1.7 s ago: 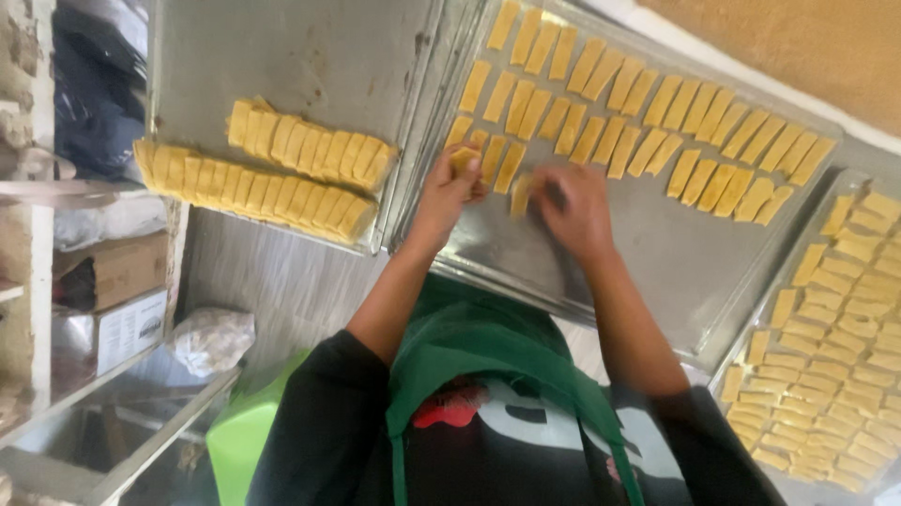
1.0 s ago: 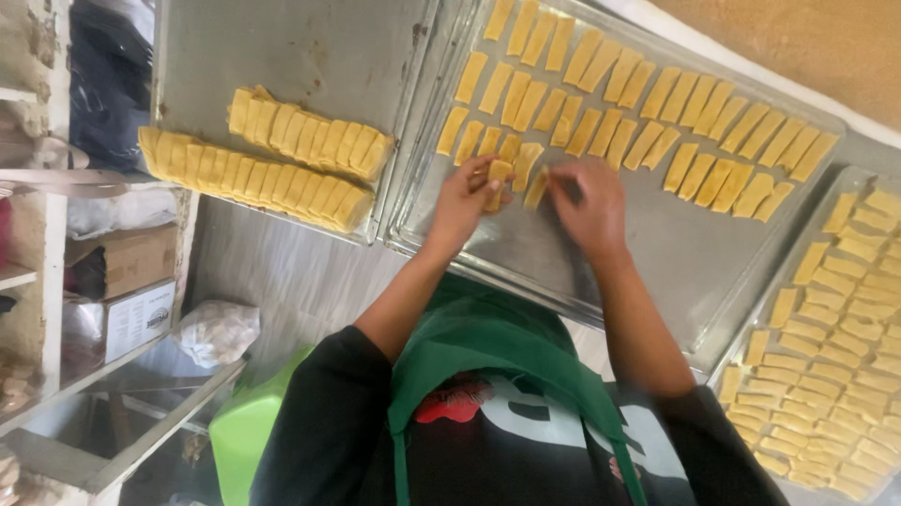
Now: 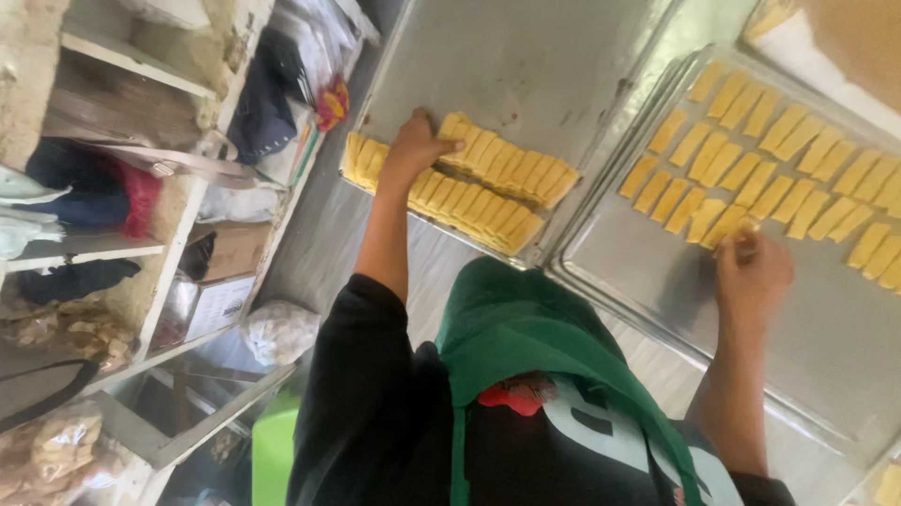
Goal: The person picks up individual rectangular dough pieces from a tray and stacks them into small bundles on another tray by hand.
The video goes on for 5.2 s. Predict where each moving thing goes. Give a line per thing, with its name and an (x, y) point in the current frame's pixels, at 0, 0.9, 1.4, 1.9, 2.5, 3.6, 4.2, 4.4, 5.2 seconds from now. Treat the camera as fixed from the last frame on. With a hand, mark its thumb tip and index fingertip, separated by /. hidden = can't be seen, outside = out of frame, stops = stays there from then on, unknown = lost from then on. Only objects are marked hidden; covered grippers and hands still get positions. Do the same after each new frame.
second bundle of yellow dough strips: (465, 139) (457, 131) (616, 185) (745, 251) (708, 249) (741, 261) (751, 252) (714, 254) (756, 258)
yellow dough strip: (745, 231) (788, 226) stops
yellow dough strip: hidden hidden hidden (798, 289) (799, 235) stops
yellow dough strip: hidden hidden hidden hidden (781, 272) (814, 246) stops
yellow dough strip: hidden hidden hidden hidden hidden (845, 282) (838, 292) (821, 299) (836, 281)
left hand: (458, 150)/(436, 133) (468, 148)/(469, 129) (615, 212)/(613, 180) (729, 255)/(731, 239) (701, 262)/(691, 243) (711, 278)/(723, 247) (723, 265)/(723, 248) (695, 266)/(690, 247) (714, 267)/(721, 250)
right hand: (720, 245)/(732, 244) (500, 190)/(497, 168) (639, 209)/(651, 182) (761, 270)/(787, 266) (734, 257)/(742, 245) (784, 289)/(791, 275) (771, 294)/(788, 286) (762, 291)/(772, 285) (757, 318)/(775, 309)

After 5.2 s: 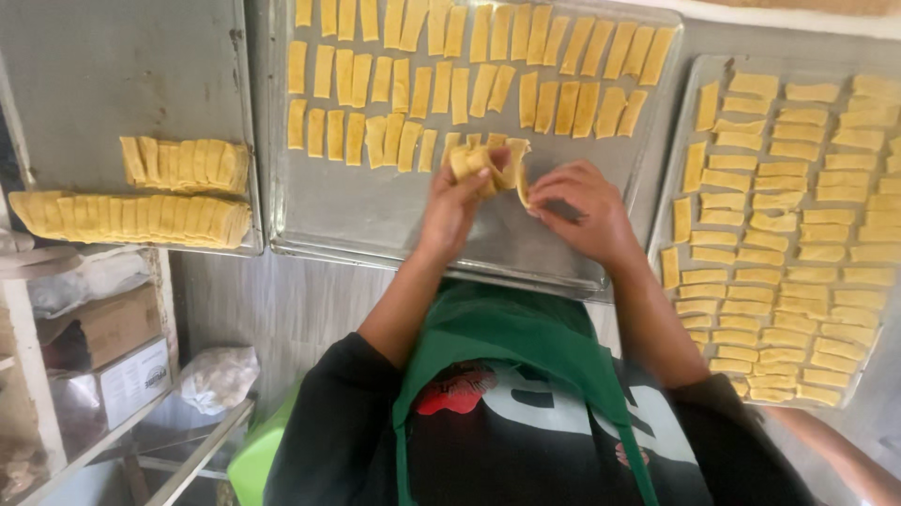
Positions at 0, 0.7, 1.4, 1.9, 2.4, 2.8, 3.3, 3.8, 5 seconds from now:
second bundle of yellow dough strips: (476, 162) (514, 171) (513, 179) (533, 191) (567, 209) (537, 174) (549, 193) hidden hidden
third bundle of yellow dough strips: (152, 162) (152, 162) (152, 162) (152, 162) (152, 162) (152, 162) (152, 162) (152, 162) (342, 127)
yellow dough strip: (499, 171) (502, 149) stops
yellow dough strip: (520, 174) (596, 134) stops
yellow dough strip: hidden (561, 186) (619, 133) stops
yellow dough strip: hidden hidden (597, 183) (660, 165) (670, 127) stops
yellow dough strip: hidden hidden hidden hidden hidden (714, 194) (677, 112) stops
yellow dough strip: hidden hidden hidden hidden hidden hidden (590, 214) (651, 177) hidden
yellow dough strip: hidden hidden hidden hidden hidden hidden hidden (381, 174) (432, 123)
left hand: (487, 173)/(492, 152) (529, 177)/(528, 165) (527, 191)/(521, 173) (546, 208)/(547, 188) (565, 205)/(576, 195) (541, 170)/(559, 161) (544, 176)/(563, 172) (394, 184)/(378, 167) (401, 138)/(367, 107)
right hand: (532, 210)/(538, 196) (558, 189)/(572, 178) (565, 199)/(575, 189) (581, 169)/(586, 161) (581, 207)/(593, 189) (597, 206)/(605, 196) (590, 218)/(601, 208) (653, 190)/(655, 181) (413, 156)/(406, 133)

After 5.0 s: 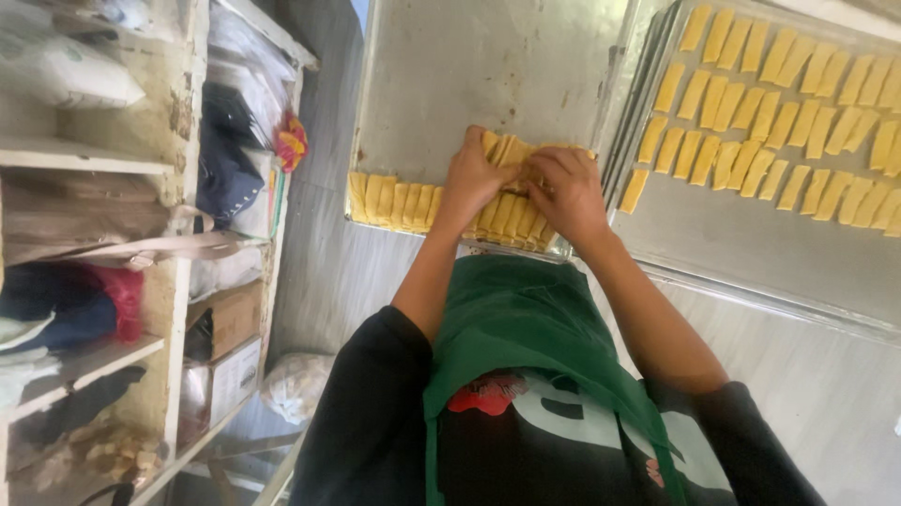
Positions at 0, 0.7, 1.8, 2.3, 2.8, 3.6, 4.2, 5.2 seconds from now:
third bundle of yellow dough strips: (507, 155) (596, 184) (555, 191) (566, 196) (582, 195) (601, 200) (619, 198) (633, 202)
yellow dough strip: hidden (770, 177) (641, 154) (657, 154) stops
left hand: (517, 168)/(487, 139) (552, 197)/(554, 160) (536, 219)/(533, 184) (550, 227)/(552, 198) (556, 225)/(556, 199) (554, 222)/(567, 185) (559, 224)/(570, 187) (567, 233)/(573, 186)
right hand: (531, 185)/(530, 164) (605, 191)/(608, 163) (595, 178)/(606, 160) (599, 135)/(613, 106) (606, 222)/(616, 208) (602, 228)/(611, 217) (615, 223)/(622, 212) (611, 239)/(620, 231)

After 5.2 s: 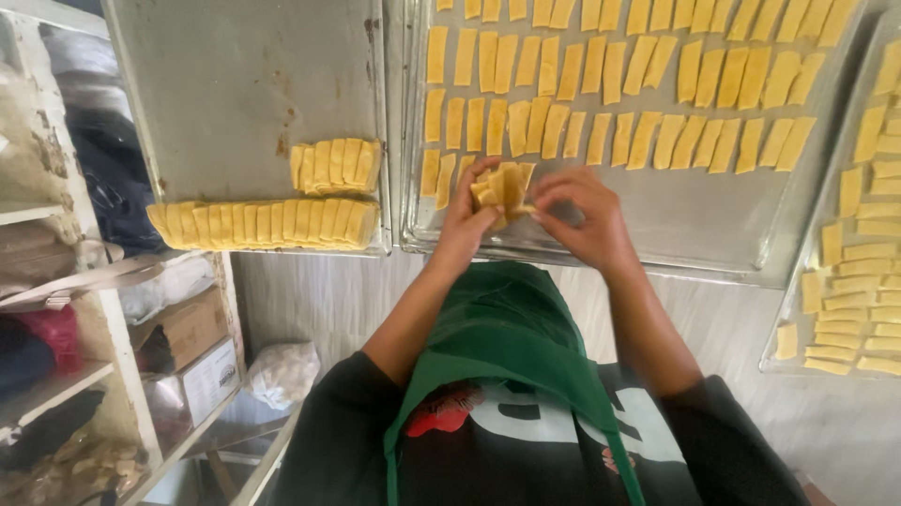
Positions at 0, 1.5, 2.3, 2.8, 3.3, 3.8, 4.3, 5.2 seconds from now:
third bundle of yellow dough strips: (503, 191) (527, 206) (535, 205) (514, 178) (501, 189) (468, 200) (505, 201) (507, 201)
yellow dough strip: (524, 209) hidden hidden hidden (377, 197) stops
yellow dough strip: hidden hidden hidden (514, 234) (480, 212) (447, 192) stops
yellow dough strip: hidden hidden hidden hidden hidden (385, 256) (486, 211) (486, 199)
left hand: (497, 210)/(496, 159) (524, 215)/(531, 175) (542, 233)/(546, 164) (519, 190)/(525, 154) (515, 202)/(510, 178) (484, 206)/(478, 181) (516, 207)/(517, 182) (516, 214)/(517, 187)
right hand: (538, 212)/(542, 202) (553, 217)/(558, 204) (545, 216)/(546, 188) (568, 217)/(570, 209) (524, 192)/(525, 176) (507, 234)/(508, 225) (540, 184)/(541, 175) (548, 190)/(549, 178)

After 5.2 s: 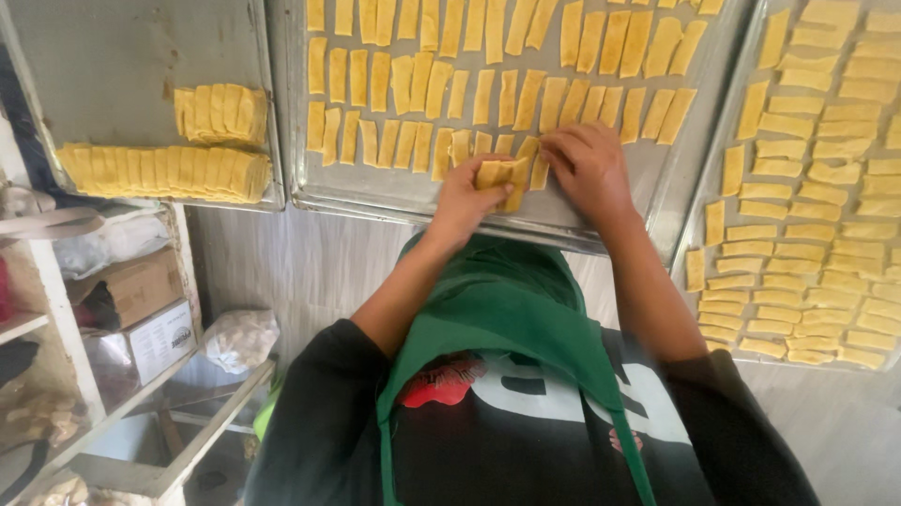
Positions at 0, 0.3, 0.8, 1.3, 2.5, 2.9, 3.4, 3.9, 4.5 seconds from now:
third bundle of yellow dough strips: (503, 179) (516, 176) (511, 169) (519, 168) (564, 168) hidden hidden hidden hidden
fourth bundle of yellow dough strips: (196, 111) (196, 111) (196, 111) (196, 111) (196, 111) (196, 111) (256, 108) (338, 110) (302, 89)
yellow dough strip: (541, 170) (549, 175) hidden hidden (500, 144) hidden hidden hidden hidden
left hand: (512, 192)/(513, 165) (523, 190)/(518, 162) (504, 163)/(513, 147) (521, 170)/(521, 155) (568, 185)/(569, 138) (444, 139)/(434, 97) (313, 91)/(294, 76) (398, 108)/(375, 89) (348, 95)/(335, 68)
right hand: (548, 166)/(550, 154) (548, 166)/(551, 156) (535, 194)/(545, 182) (537, 181)/(540, 154) (581, 160)/(586, 139) (652, 139)/(664, 125) (500, 133)/(498, 108) (404, 140)/(395, 105) (391, 155)/(403, 103)

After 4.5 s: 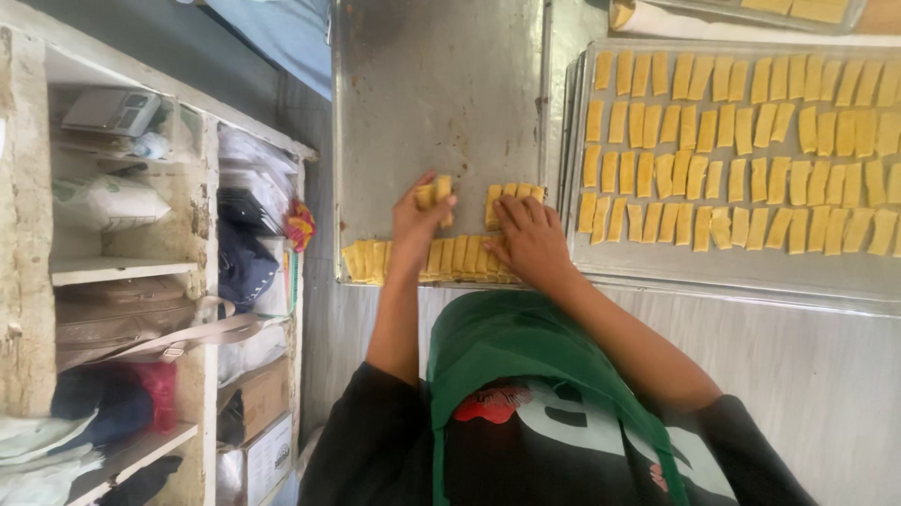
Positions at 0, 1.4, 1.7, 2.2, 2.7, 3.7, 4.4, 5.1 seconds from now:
fourth bundle of yellow dough strips: (436, 197) (614, 236) (628, 248) (619, 242) (620, 250) (637, 271) (644, 264) (644, 261)
left hand: (452, 201)/(441, 181) (595, 245)/(591, 226) (601, 264)/(602, 245) (591, 250)/(590, 237) (601, 264)/(601, 244) (599, 286)/(601, 266) (597, 273)/(600, 258) (595, 280)/(597, 257)
right hand: (486, 246)/(497, 204) (612, 250)/(626, 243) (610, 271)/(622, 248) (612, 270)/(626, 261) (612, 276)/(627, 260) (627, 302)/(640, 294) (614, 283)/(631, 266) (627, 278)/(643, 264)

